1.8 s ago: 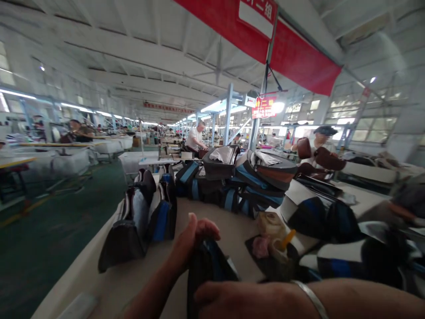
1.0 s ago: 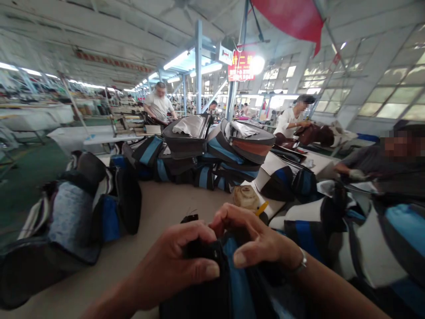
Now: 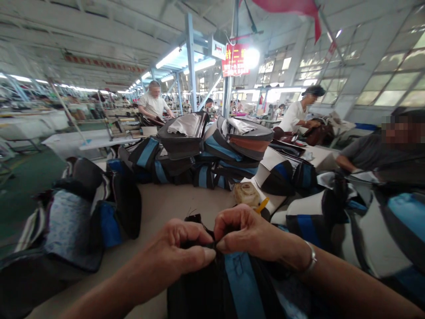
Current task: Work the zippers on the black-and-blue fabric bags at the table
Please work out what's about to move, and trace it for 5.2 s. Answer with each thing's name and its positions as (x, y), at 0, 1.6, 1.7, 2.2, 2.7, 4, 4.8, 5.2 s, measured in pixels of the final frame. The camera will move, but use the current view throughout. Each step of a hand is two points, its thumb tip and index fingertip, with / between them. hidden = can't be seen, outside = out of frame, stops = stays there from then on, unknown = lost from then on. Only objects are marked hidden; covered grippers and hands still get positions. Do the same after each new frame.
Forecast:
black bag with teal and royal-blue stripes: (222, 279) (192, 283) (182, 294) (161, 307) (165, 306) outside (169, 292) (193, 282)
right hand: (217, 252)/(219, 248) (189, 238)/(202, 240) (180, 240)/(187, 252) (171, 287)/(179, 272) (180, 284)/(185, 265) (195, 275)/(183, 278) (203, 245)/(214, 244) (193, 244)/(206, 247)

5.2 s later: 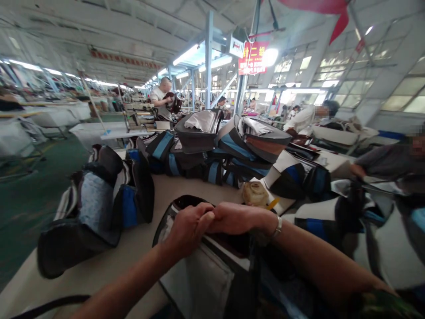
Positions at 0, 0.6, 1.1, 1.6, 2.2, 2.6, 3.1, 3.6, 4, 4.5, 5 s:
black bag with teal and royal-blue stripes: (207, 261) (211, 272) (212, 267) (210, 268) (205, 277) (221, 274) (208, 270) (168, 294) (171, 293) (178, 293) (183, 287)
left hand: (212, 213)/(213, 215) (223, 272)/(221, 250) (214, 254)/(212, 252) (216, 251)/(214, 258) (222, 251)/(201, 269) (221, 252)/(208, 267) (191, 228)/(184, 242) (192, 274)/(178, 274) (191, 272)/(168, 278) (189, 266)/(174, 275) (181, 248)/(189, 255)
right hand: (207, 229)/(219, 234) (233, 286)/(231, 259) (221, 265)/(225, 248) (221, 253)/(224, 248) (230, 264)/(228, 267) (229, 249)/(236, 252) (216, 220)/(216, 229) (189, 279)/(194, 245) (191, 269)/(196, 251) (196, 264)/(197, 250) (198, 256)/(199, 251)

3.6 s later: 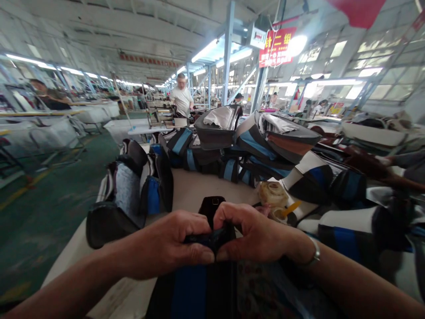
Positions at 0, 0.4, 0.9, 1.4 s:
black bag with teal and royal-blue stripes: (198, 279) (200, 278) (205, 279) (209, 275)
left hand: (221, 265)/(205, 262) (219, 262)/(196, 264) (215, 256)/(202, 262) (206, 238)/(214, 247)
right hand: (216, 269)/(219, 238) (218, 260)/(220, 243) (221, 256)/(222, 243) (222, 248)/(223, 244)

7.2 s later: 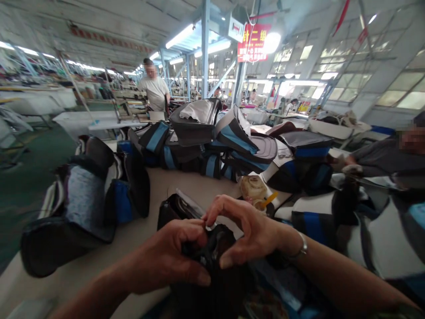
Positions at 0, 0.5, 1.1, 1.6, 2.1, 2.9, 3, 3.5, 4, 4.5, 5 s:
black bag with brown and teal stripes: (203, 261) (199, 268) (206, 264) (206, 266) (211, 264) (208, 277) (197, 281) (190, 279) (196, 278) stops
left hand: (213, 288)/(208, 269) (212, 274)/(203, 269) (212, 265)/(207, 265) (209, 254)/(212, 270) (227, 258)/(217, 278) (177, 241)/(180, 252) (160, 248)/(161, 255) (186, 257)/(181, 258) (189, 255)/(184, 260) (192, 248)/(181, 258) (186, 248)/(184, 263)
right hand: (222, 285)/(210, 229) (224, 296)/(215, 244) (216, 259)/(217, 250) (225, 246)/(221, 250) (243, 259)/(233, 261) (202, 222)/(205, 236) (200, 245)/(197, 236) (193, 266)/(193, 243) (197, 262)/(198, 244) (197, 250)/(195, 243) (198, 246)/(199, 239)

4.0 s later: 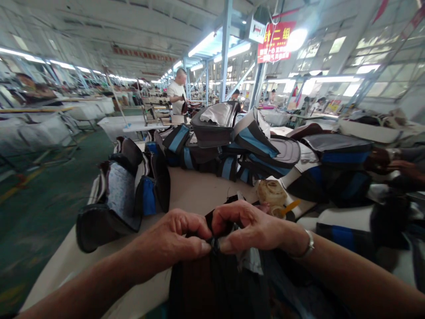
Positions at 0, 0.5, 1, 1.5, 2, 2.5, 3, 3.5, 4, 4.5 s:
black bag with brown and teal stripes: (218, 273) (216, 272) (218, 271) (221, 279) (224, 281) (223, 278) (206, 259) (218, 257) (212, 272) (209, 266)
left hand: (211, 251)/(206, 255) (213, 244)/(203, 252) (208, 244)/(205, 257) (223, 250)/(199, 265) (216, 240)/(201, 270) (210, 251)/(195, 262) (183, 198)/(181, 207) (210, 202)/(214, 206) outside/(221, 261) outside
right hand: (220, 257)/(219, 241) (218, 247)/(216, 240) (219, 244)/(220, 237) (231, 262)/(228, 264) (224, 258)/(236, 258) (216, 260)/(238, 257) (237, 230)/(245, 230) (223, 232)/(233, 236) outside/(249, 308) (242, 289)/(246, 272)

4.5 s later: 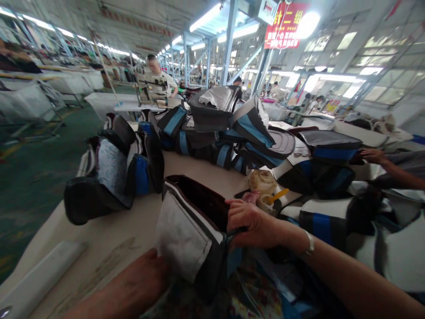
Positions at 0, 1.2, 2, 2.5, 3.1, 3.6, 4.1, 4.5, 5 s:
black bag with brown and teal stripes: (198, 239) (221, 244) (219, 247) (227, 253) (197, 250) (195, 237) (215, 239) (202, 237) (195, 242)
left hand: (164, 286)/(162, 300) (224, 234)/(222, 234) (230, 219)/(219, 244) (239, 246)/(224, 255) (188, 220)/(180, 229) (186, 204)/(186, 212) (227, 250)/(210, 249) (208, 238)/(195, 239) (203, 233)/(192, 242)
right hand: (228, 256)/(233, 244) (228, 243)/(232, 226) (238, 239)/(238, 244) (248, 234)/(247, 239) (217, 241)/(215, 228) (220, 201)/(226, 206) (229, 219)/(219, 214) (208, 220)/(209, 217) (201, 218)/(205, 219)

